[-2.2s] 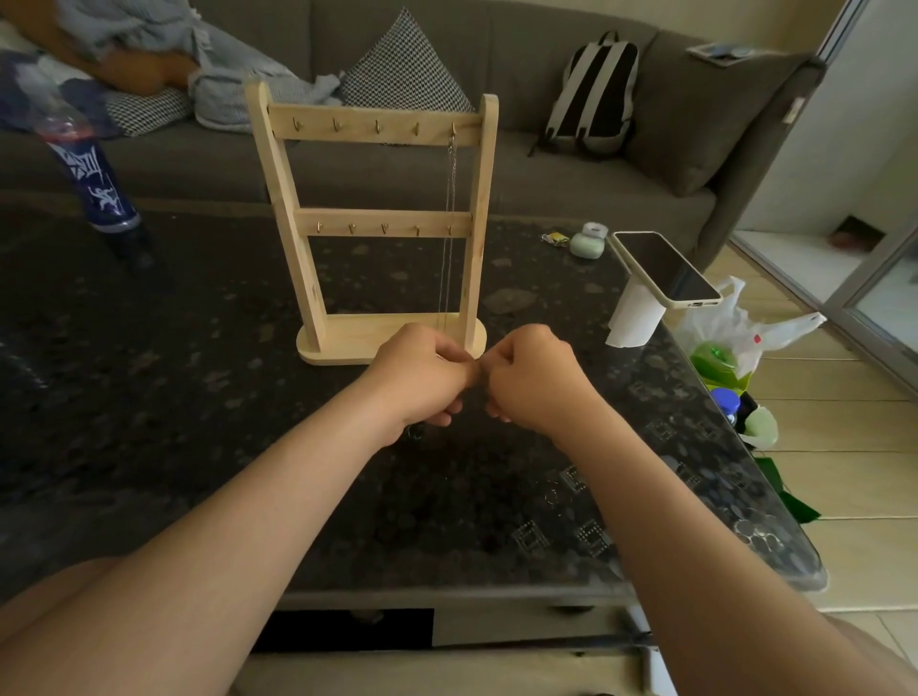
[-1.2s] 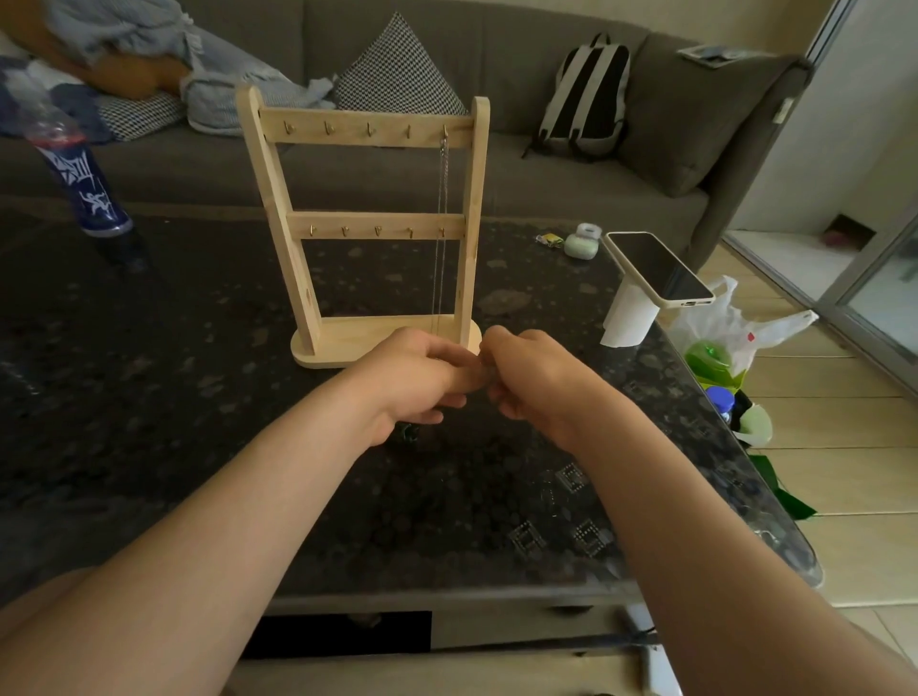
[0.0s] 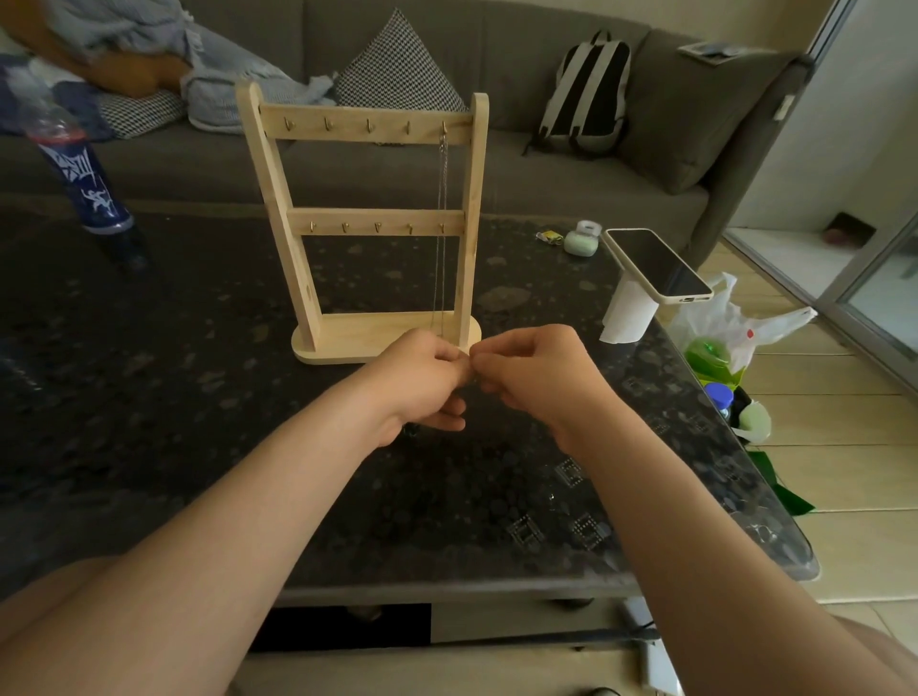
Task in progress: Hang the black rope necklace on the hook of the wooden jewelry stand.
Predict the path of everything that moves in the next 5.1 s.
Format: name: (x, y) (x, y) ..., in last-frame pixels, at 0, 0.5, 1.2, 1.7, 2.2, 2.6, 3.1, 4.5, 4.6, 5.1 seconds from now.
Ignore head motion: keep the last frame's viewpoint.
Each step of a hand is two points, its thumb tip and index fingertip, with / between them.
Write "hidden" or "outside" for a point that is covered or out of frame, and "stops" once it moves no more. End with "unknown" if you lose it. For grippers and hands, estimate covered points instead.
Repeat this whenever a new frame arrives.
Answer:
silver chain necklace: (467, 360) (460, 361) (461, 367) (479, 344) (480, 347) (474, 348) (467, 350) (467, 332) stops
left hand: (472, 366)/(480, 374) (466, 368)/(469, 363) (461, 349)/(467, 351) (477, 350)/(474, 347) (480, 344)/(480, 341) (471, 354)/(470, 374) (471, 324)/(488, 340) (466, 308)/(475, 295) (464, 320)/(481, 313) (471, 315)/(470, 318)
right hand: (482, 362)/(474, 357) (478, 366)/(474, 382) (473, 365)/(469, 369) (492, 351)/(477, 361) (487, 387)/(477, 371) (469, 360)/(482, 372) (476, 336)/(493, 354) (484, 327)/(476, 336) (492, 329)/(476, 336) (481, 333)/(490, 322)

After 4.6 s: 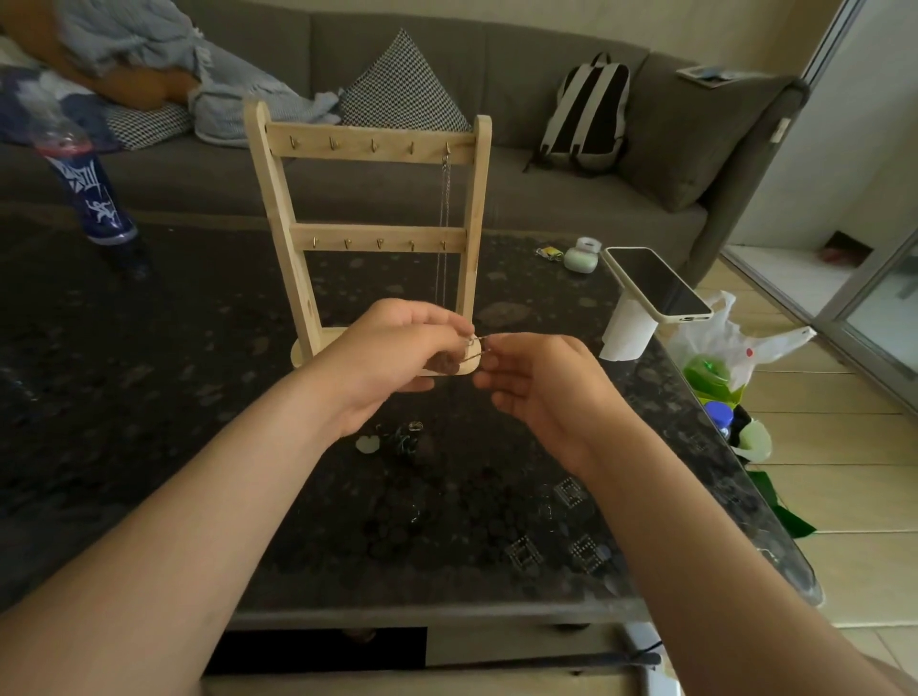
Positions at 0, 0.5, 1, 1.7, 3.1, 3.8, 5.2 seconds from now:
left hand: (464, 338)/(481, 331) (472, 333)/(470, 336) (465, 330)/(481, 317) (465, 345)/(492, 340) (466, 341)/(480, 336) (476, 343)/(469, 337) (465, 296)/(472, 333)
right hand: (492, 347)/(476, 354) (481, 351)/(490, 340) (462, 348)/(462, 351) (479, 340)/(470, 356) (496, 318)/(484, 341) (515, 313)/(489, 327) (504, 328)/(496, 327)

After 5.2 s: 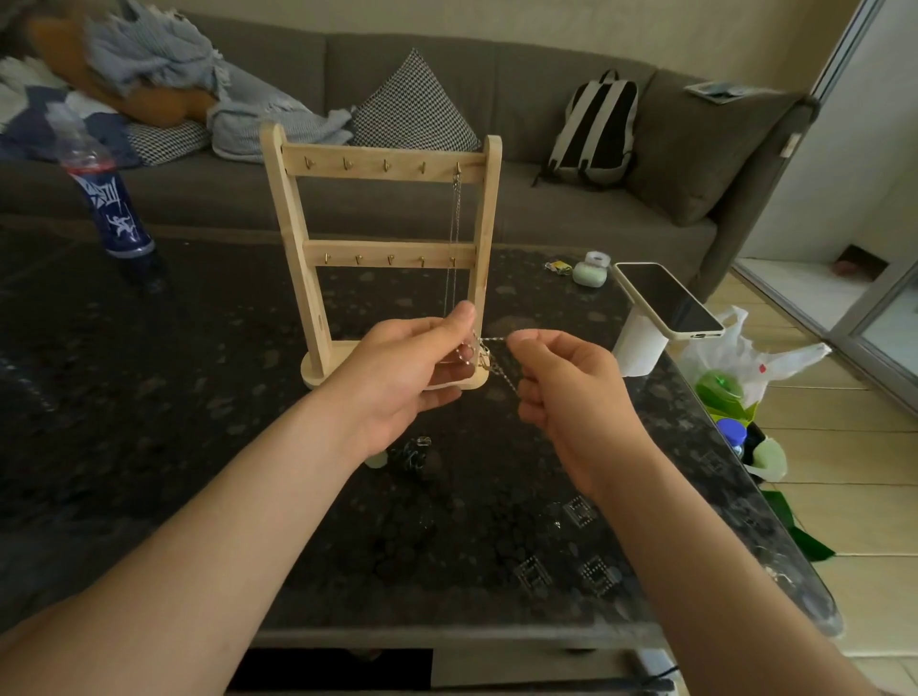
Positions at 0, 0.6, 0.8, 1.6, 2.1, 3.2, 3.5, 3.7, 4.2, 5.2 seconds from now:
silver chain necklace: (491, 359) (498, 341) (491, 352) (490, 420) (473, 340) (492, 393) (442, 243) (425, 195) (422, 186) (425, 196)
left hand: (475, 313)/(481, 350) (456, 341)/(466, 340) (444, 339)/(463, 344) (506, 371)/(517, 340) (433, 294)/(442, 293) (444, 286)/(462, 309) (429, 249)/(448, 256) (402, 198)/(409, 198) (394, 129)/(392, 126) (400, 210)/(396, 197)
right hand: (514, 344)/(505, 344) (531, 322)/(511, 340) (536, 328)/(516, 347) (511, 339)/(495, 358) (502, 376)/(496, 399) (485, 281)/(472, 289) (458, 230)/(449, 230) (447, 191)/(445, 188) (457, 150)/(454, 141) (434, 211)/(436, 201)

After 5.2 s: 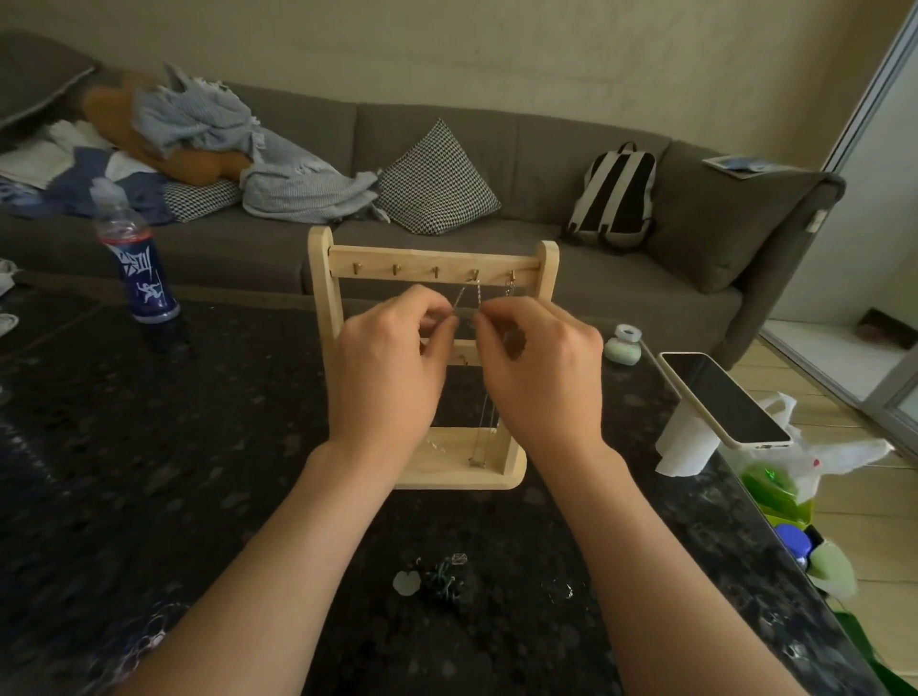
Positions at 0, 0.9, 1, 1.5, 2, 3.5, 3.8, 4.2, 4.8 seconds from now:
silver chain necklace: (475, 299) (467, 358) stops
black rope necklace with pale pendant: (445, 578) (445, 578) (451, 582) (482, 528) (525, 483) (543, 495) (577, 491) (553, 509) (537, 507)
left hand: (450, 316)/(446, 301) (423, 580)/(445, 534) (430, 613)/(450, 549) (489, 546)/(489, 550) (531, 494)/(560, 498) (522, 490)/(567, 518) (560, 497)/(559, 518) (560, 497)/(574, 503) (536, 489)/(568, 508)
right hand: (486, 316)/(486, 305) (470, 554)/(462, 540) (468, 592)/(453, 552) (489, 546)/(485, 518) (559, 485)/(532, 459) (593, 481)/(587, 489) (619, 481)/(608, 511) (604, 486)/(580, 496) (602, 491)/(596, 481)

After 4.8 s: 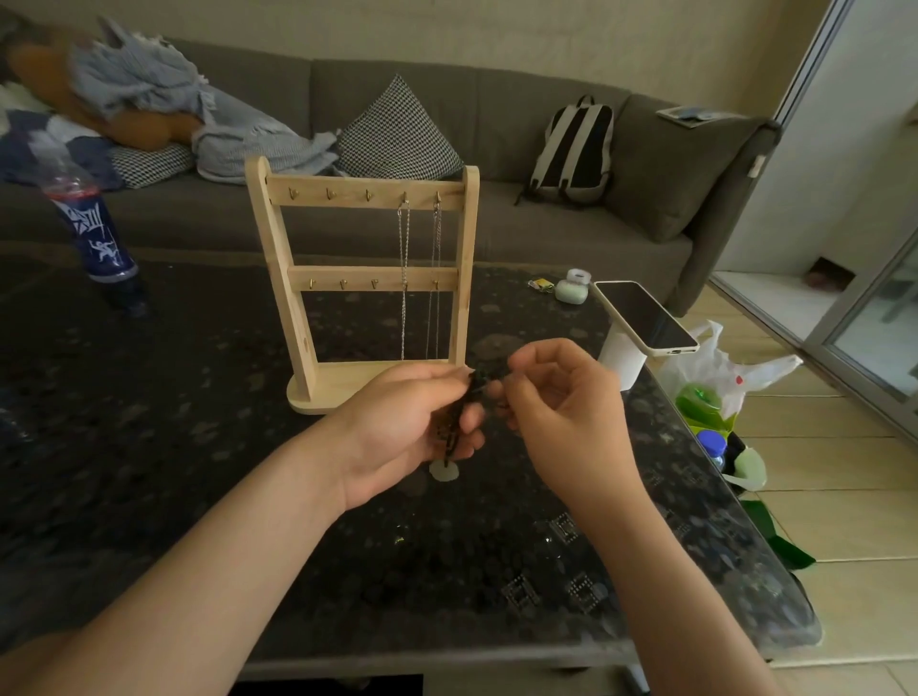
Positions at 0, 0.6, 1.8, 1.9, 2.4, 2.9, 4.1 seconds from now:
black rope necklace with pale pendant: (466, 399) (462, 390) (478, 388) (479, 389) (481, 388) (475, 390) (468, 391)
left hand: (462, 380)/(493, 398) (472, 388)/(482, 395) (466, 386)/(477, 369) (470, 383)/(484, 367) (453, 378)/(485, 392) (462, 369)/(479, 382) (458, 362)/(475, 378)
right hand: (518, 379)/(510, 368) (524, 372)/(504, 359) (500, 380)/(487, 378) (499, 382)/(486, 387) (529, 381)/(524, 375) (499, 374)/(483, 387) (478, 391)/(484, 369)

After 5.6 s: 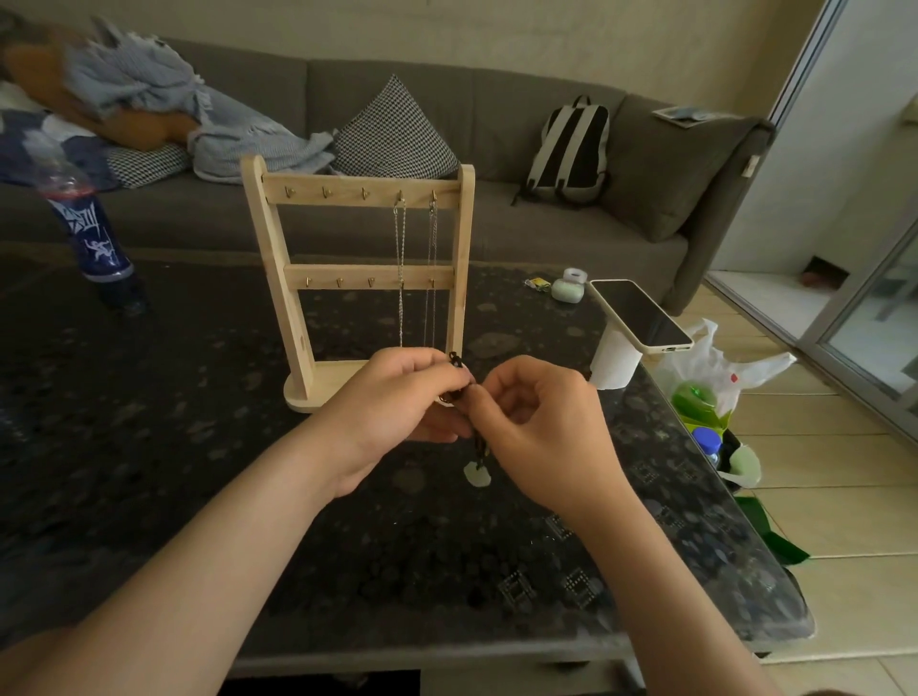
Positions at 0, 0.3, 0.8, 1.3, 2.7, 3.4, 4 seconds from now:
black rope necklace with pale pendant: (465, 390) (460, 397) (471, 421) (461, 400) (501, 389) (459, 415) (462, 430)
left hand: (462, 372)/(479, 394) (446, 385)/(475, 379) (466, 401)/(477, 406) (452, 376)/(475, 381) (491, 388)/(494, 380) (471, 391)/(474, 414) (468, 398)/(472, 419)
right hand: (469, 388)/(480, 405) (465, 397)/(478, 399) (473, 405)/(483, 402) (496, 384)/(496, 395) (512, 365)/(500, 384) (482, 404)/(462, 390) (474, 408)/(464, 398)

